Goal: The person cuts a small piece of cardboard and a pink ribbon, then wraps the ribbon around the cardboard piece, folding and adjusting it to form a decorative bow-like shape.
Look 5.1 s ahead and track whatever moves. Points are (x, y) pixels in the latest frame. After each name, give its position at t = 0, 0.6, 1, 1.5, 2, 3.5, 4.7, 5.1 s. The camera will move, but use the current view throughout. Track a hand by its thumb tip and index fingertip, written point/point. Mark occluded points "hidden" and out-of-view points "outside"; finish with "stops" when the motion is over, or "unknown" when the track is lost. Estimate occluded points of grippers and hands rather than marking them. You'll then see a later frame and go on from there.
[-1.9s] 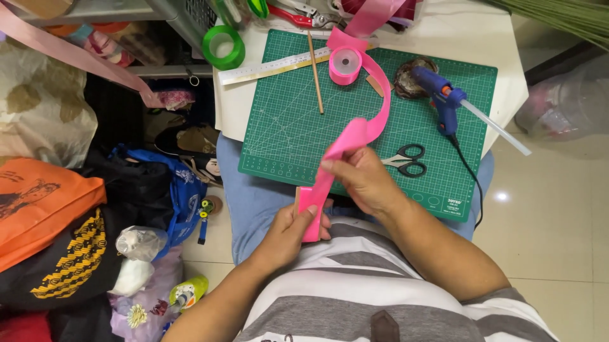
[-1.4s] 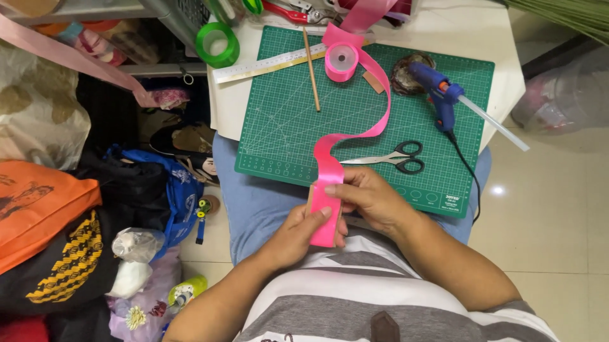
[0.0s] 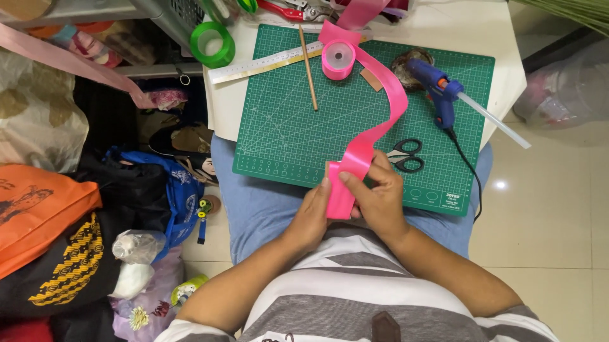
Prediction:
cardboard piece wrapped in pink ribbon: (341, 191) (342, 177) (329, 177) (343, 195) (343, 199) (340, 201) (345, 198) (346, 178)
roll of bright pink ribbon: (338, 60) (338, 60) (338, 60) (338, 60) (338, 60) (331, 80) (341, 99) (345, 104)
left hand: (330, 180)/(360, 193) (312, 174)/(346, 180) (317, 168)/(338, 173) (332, 180)/(356, 201) (334, 184)/(355, 214) (348, 200)/(353, 217) (336, 176)/(359, 193) (319, 170)/(357, 189)
right hand: (341, 174)/(342, 175) (349, 167)/(354, 166) (324, 200)/(325, 191) (341, 175)/(344, 175) (340, 177)/(340, 179) (348, 175)/(347, 178) (345, 171)/(346, 174) (353, 163)/(355, 164)

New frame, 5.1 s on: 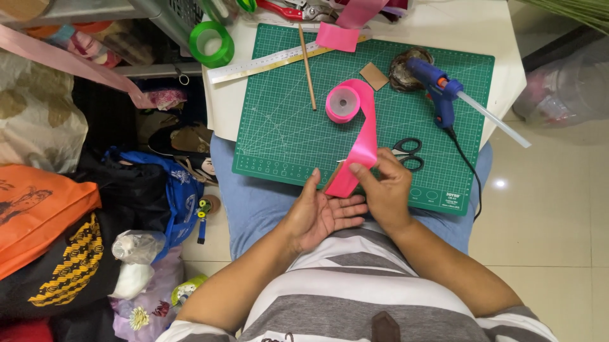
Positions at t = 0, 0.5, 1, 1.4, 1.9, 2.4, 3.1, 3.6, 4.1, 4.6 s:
cardboard piece wrapped in pink ribbon: (344, 178) (331, 180) (345, 192) (343, 193) (337, 186) (328, 176) (343, 190) (326, 182) (334, 190) (332, 202)
roll of bright pink ribbon: (343, 104) (347, 117) (348, 122) (348, 122) (357, 130) stops
left hand: (317, 169)/(356, 188) (318, 163)/(341, 166) (335, 175)/(360, 200) (327, 174)/(357, 194) (311, 163)/(346, 171) (318, 159)/(343, 165) (324, 173)/(356, 196) (307, 167)/(335, 171) (324, 174)/(350, 180) (340, 200)/(347, 207)
right hand: (351, 163)/(353, 163) (326, 201)/(331, 198) (346, 170)/(348, 174) (345, 167)/(345, 170) (338, 193)/(342, 187) (334, 188)/(341, 191) (348, 169)/(347, 171) (326, 198)/(331, 192) (338, 176)/(338, 172) (339, 179)/(336, 180)

